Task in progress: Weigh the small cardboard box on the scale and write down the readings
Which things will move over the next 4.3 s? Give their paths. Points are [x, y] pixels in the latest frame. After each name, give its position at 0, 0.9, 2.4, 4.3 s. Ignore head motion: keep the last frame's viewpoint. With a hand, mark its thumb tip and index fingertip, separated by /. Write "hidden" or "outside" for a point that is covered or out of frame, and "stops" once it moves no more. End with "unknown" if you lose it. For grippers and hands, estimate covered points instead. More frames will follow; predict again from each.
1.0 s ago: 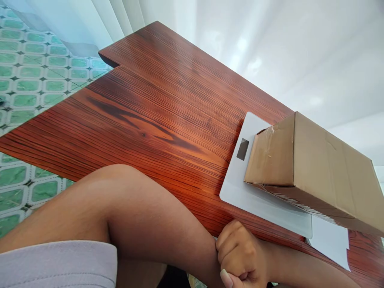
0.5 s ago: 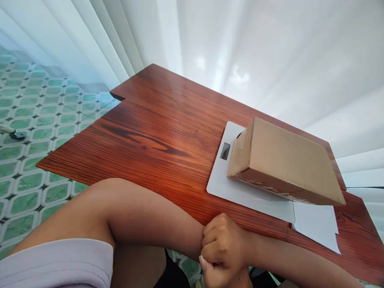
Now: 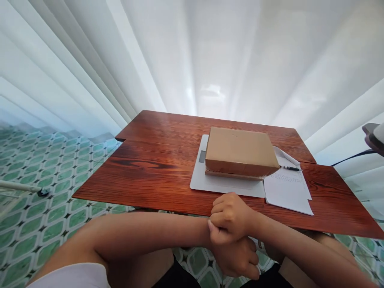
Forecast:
small brown cardboard box: [240, 152] [240, 152] [231, 147] [160, 148]
right hand: [213, 225]/[226, 230] [284, 150]/[285, 139] [261, 155]/[257, 146] unknown

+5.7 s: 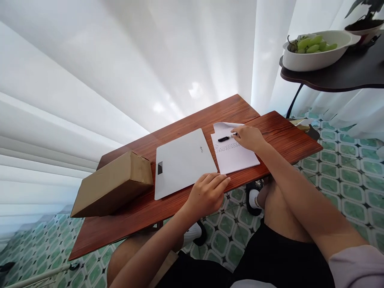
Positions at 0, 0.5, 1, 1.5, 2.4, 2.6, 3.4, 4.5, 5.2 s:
black pen: [229, 137] [229, 136] [228, 132] [248, 129] [253, 134] [253, 133] [252, 134] [254, 132] [236, 143]
left hand: [222, 187]/[231, 180] [261, 180]/[264, 177] [258, 178]/[266, 171] [258, 176]/[265, 169] [257, 175]/[256, 172] [256, 174]/[255, 172] [256, 174]/[255, 171] [256, 175]/[255, 171] [258, 177]/[258, 173]
right hand: [234, 135]/[232, 132] [238, 136]/[237, 132] [238, 133]/[239, 132] [244, 121]/[249, 123] [239, 138]/[250, 141] [240, 136]/[249, 140] [241, 136]/[249, 140] [243, 134]/[250, 139] [243, 132]/[235, 131]

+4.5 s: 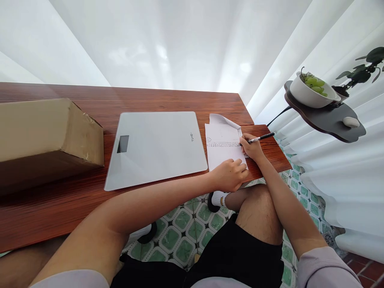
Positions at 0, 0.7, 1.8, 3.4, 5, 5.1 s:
small brown cardboard box: [49, 142] [49, 142] [49, 142] outside [134, 126] [140, 126]
black pen: [257, 139] [233, 143] hidden [231, 144] stops
left hand: [241, 179]/[240, 175] [243, 182]/[243, 177] [148, 160]/[164, 142] outside [80, 162]/[85, 131] [85, 162]/[92, 132]
right hand: [240, 137]/[244, 144] [238, 135]/[229, 131] [219, 131]/[212, 129] unknown

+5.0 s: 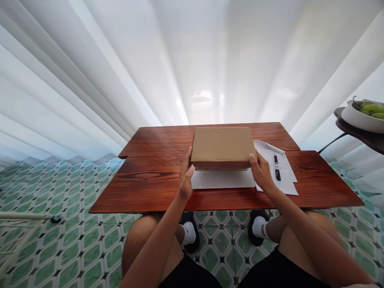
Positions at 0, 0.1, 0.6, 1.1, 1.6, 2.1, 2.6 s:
small brown cardboard box: [223, 148] [225, 148] [229, 152] [230, 153] stops
left hand: [192, 165]/[194, 150] [194, 166]/[197, 150] [197, 167]/[199, 152] [197, 168]/[199, 152] [187, 163]/[185, 152] [192, 165]/[187, 156] [190, 167]/[187, 157]
right hand: [250, 153]/[244, 150] [253, 153]/[246, 152] [256, 154]/[248, 152] [259, 154]/[251, 152] [262, 149]/[255, 154] [257, 156]/[250, 156] [254, 159]/[249, 156]

